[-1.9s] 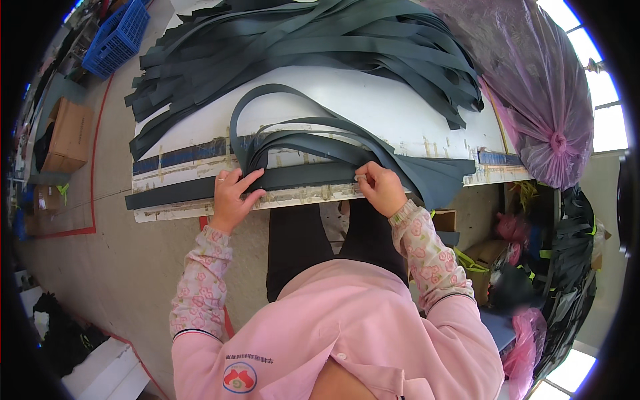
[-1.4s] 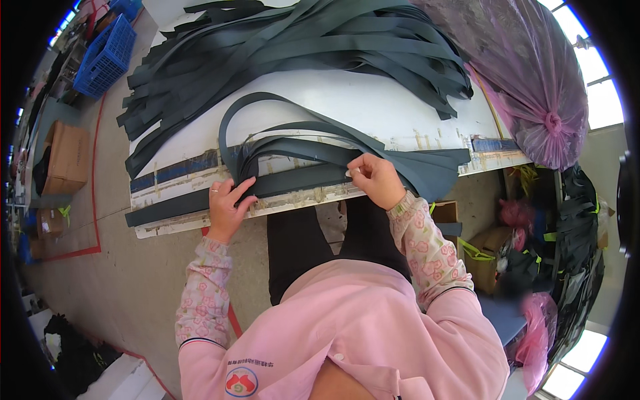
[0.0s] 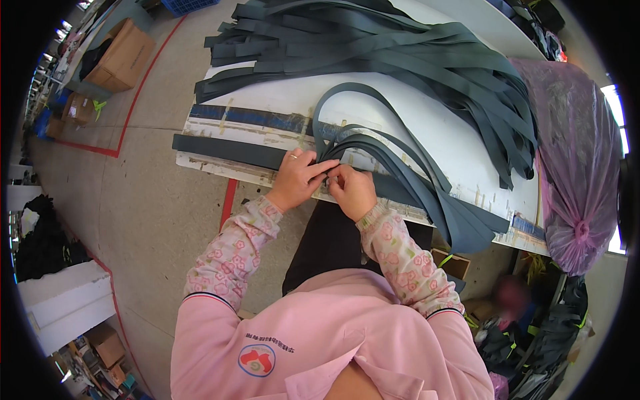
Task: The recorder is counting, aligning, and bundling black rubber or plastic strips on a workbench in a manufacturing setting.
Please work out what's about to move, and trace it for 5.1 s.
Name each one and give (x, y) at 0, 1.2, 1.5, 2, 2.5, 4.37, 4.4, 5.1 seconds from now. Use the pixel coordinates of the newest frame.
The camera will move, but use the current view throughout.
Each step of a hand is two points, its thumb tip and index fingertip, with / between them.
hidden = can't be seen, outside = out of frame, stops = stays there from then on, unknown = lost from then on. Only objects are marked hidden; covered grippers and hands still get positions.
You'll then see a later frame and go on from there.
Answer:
small bundle of dark straps: (355, 152) (375, 168) (375, 167) (379, 179) (369, 163) (378, 154) stops
small white chalk piece: (329, 180) (411, 200) (409, 199) (336, 210) (348, 174) (416, 199) (415, 199) (410, 203)
left hand: (323, 176)/(338, 163) (316, 176)/(332, 164) (316, 175)/(331, 163) (313, 172)/(324, 162) (324, 172)/(339, 162) (318, 174)/(332, 161) stops
right hand: (334, 181)/(335, 178) (415, 203)/(416, 198) (414, 200)/(415, 196) (343, 208)/(337, 195) (347, 176)/(349, 159) (420, 202)/(422, 197) (419, 202)/(421, 198) (415, 204)/(416, 200)

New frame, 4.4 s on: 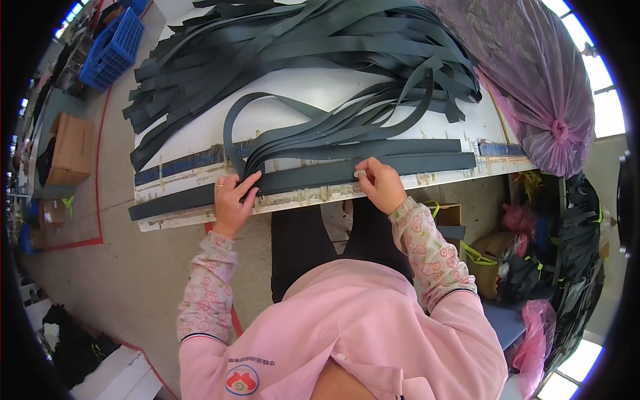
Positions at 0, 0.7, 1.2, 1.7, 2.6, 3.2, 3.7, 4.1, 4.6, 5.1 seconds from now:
small bundle of dark straps: (300, 148) (303, 150) (314, 153) (291, 149) (287, 148) (299, 148) (304, 148) (316, 153) (294, 146) (280, 149)
small white chalk piece: (357, 174) (353, 180) (285, 219) (279, 183) (325, 174) (353, 177) (356, 173) (284, 212) (275, 186) (267, 191)
right hand: (362, 175)/(362, 170) (359, 178)/(358, 175) (289, 212)/(277, 194) (279, 187)/(278, 179) (327, 174)/(327, 171) (358, 175)/(358, 171) (358, 172)/(357, 169) (288, 204)/(278, 192) (277, 187)/(276, 180) (271, 193)/(271, 187)

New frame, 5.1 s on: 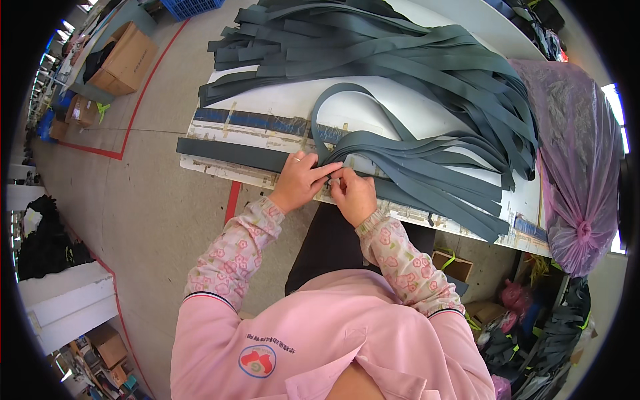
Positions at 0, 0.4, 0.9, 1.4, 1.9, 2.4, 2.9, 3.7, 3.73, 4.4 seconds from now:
small bundle of dark straps: (360, 149) (366, 148) (380, 156) (388, 158) (378, 158) (380, 154) (360, 148) (368, 146) (368, 146) (378, 154)
small white chalk piece: (331, 182) (382, 189) (411, 204) (409, 199) (378, 186) (343, 173) (332, 182) (385, 191) (393, 194) (411, 201)
left hand: (325, 179)/(341, 166) (323, 179)/(340, 165) (323, 187)/(333, 164) (317, 182)/(326, 161) (310, 169)/(322, 159) (321, 176)/(334, 163) (323, 180)/(339, 166) (324, 180)/(341, 168) (323, 179)/(340, 167) (322, 184)/(335, 167)
right hand: (334, 185)/(336, 180) (383, 192)/(384, 187) (414, 206)/(415, 204) (411, 202)/(412, 199) (339, 188)/(336, 163) (342, 175)/(346, 167) (334, 184)/(337, 178) (387, 193)/(388, 189) (395, 195)/(396, 191) (415, 202)/(417, 199)

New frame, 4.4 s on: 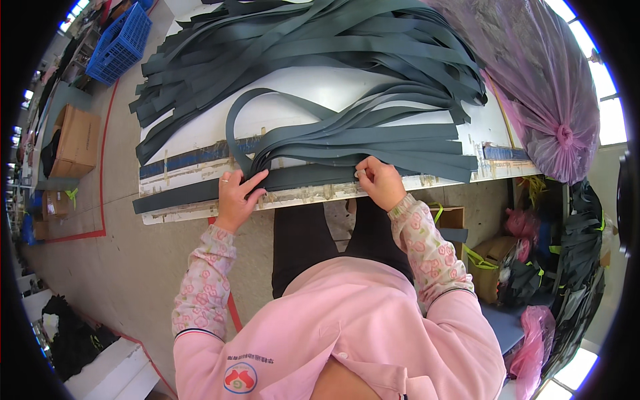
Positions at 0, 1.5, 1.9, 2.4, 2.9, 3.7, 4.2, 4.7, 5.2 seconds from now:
small bundle of dark straps: (305, 143) (295, 141) (286, 143) (294, 138) (302, 140) (317, 147) (299, 141) (287, 142) (297, 141)
small white chalk piece: (357, 174) (281, 182) (271, 187) (343, 179) (359, 178) (288, 215) (280, 180) (271, 187) (358, 174)
right hand: (361, 174)/(363, 170) (281, 185)/(280, 179) (275, 188)/(276, 184) (345, 180)/(345, 174) (362, 178)/(364, 174) (293, 213)/(281, 196) (280, 182)/(280, 174) (273, 188)/(273, 182) (359, 176)/(360, 171)

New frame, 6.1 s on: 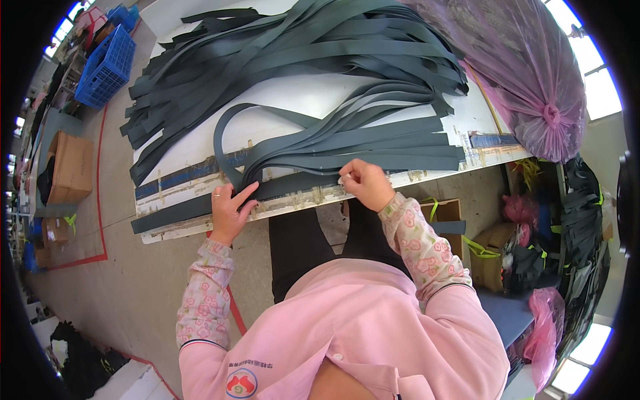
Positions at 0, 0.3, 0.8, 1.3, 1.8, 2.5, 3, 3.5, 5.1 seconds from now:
small bundle of dark straps: (295, 151) (298, 155) (289, 147) (280, 150) (285, 149) (291, 153) (288, 155) (296, 137) (547, 246)
small white chalk piece: (342, 180) (282, 220) (270, 189) (262, 197) (343, 180) (343, 178) (344, 182) (288, 200) (280, 189)
left hand: (254, 203)/(256, 185) (246, 201)/(251, 186) (253, 196)/(260, 179) (252, 197)/(259, 181) (253, 204)/(258, 185) (254, 207)/(254, 185) (252, 206)/(252, 186) (241, 179)/(249, 162) (449, 96)/(439, 102)
right hand: (343, 180)/(342, 178) (283, 214)/(273, 199) (270, 190)/(269, 184) (265, 200)/(263, 196) (344, 181)/(343, 176) (346, 180)/(345, 176) (347, 183)/(346, 179) (288, 203)/(283, 196) (567, 241)/(567, 234)

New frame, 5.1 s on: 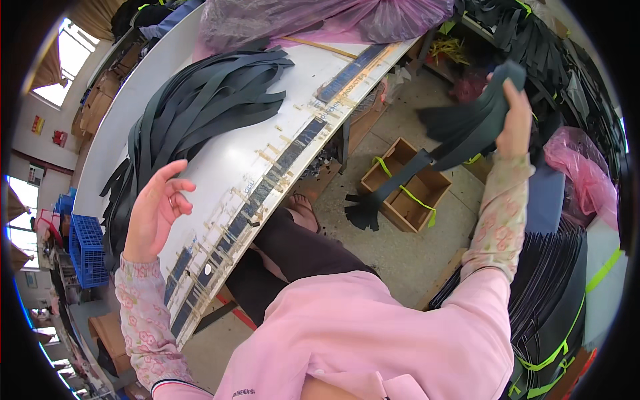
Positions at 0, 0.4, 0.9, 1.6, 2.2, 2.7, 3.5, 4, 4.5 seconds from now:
small bundle of dark straps: (485, 112) (392, 192) (397, 190) (299, 194) stops
large pile of dark straps: (175, 115) (175, 115) (175, 115) (131, 182) (131, 177) (130, 173) (124, 165) (119, 172) (117, 179)
left hand: (159, 169)/(186, 156) (157, 251)/(173, 244) (171, 250)/(178, 247) (154, 162)/(141, 156) (153, 148)/(149, 141) (147, 143)/(147, 137) (154, 141)/(143, 130) (157, 153)/(149, 139) (163, 170)/(162, 155)
right hand: (506, 82)/(500, 74) (381, 206)/(382, 206) (404, 191)/(409, 182) (173, 129)/(152, 127) (178, 138)/(159, 131) (176, 135)/(165, 136) (167, 139)/(163, 140) (167, 149)/(164, 150) (166, 149)/(150, 148)

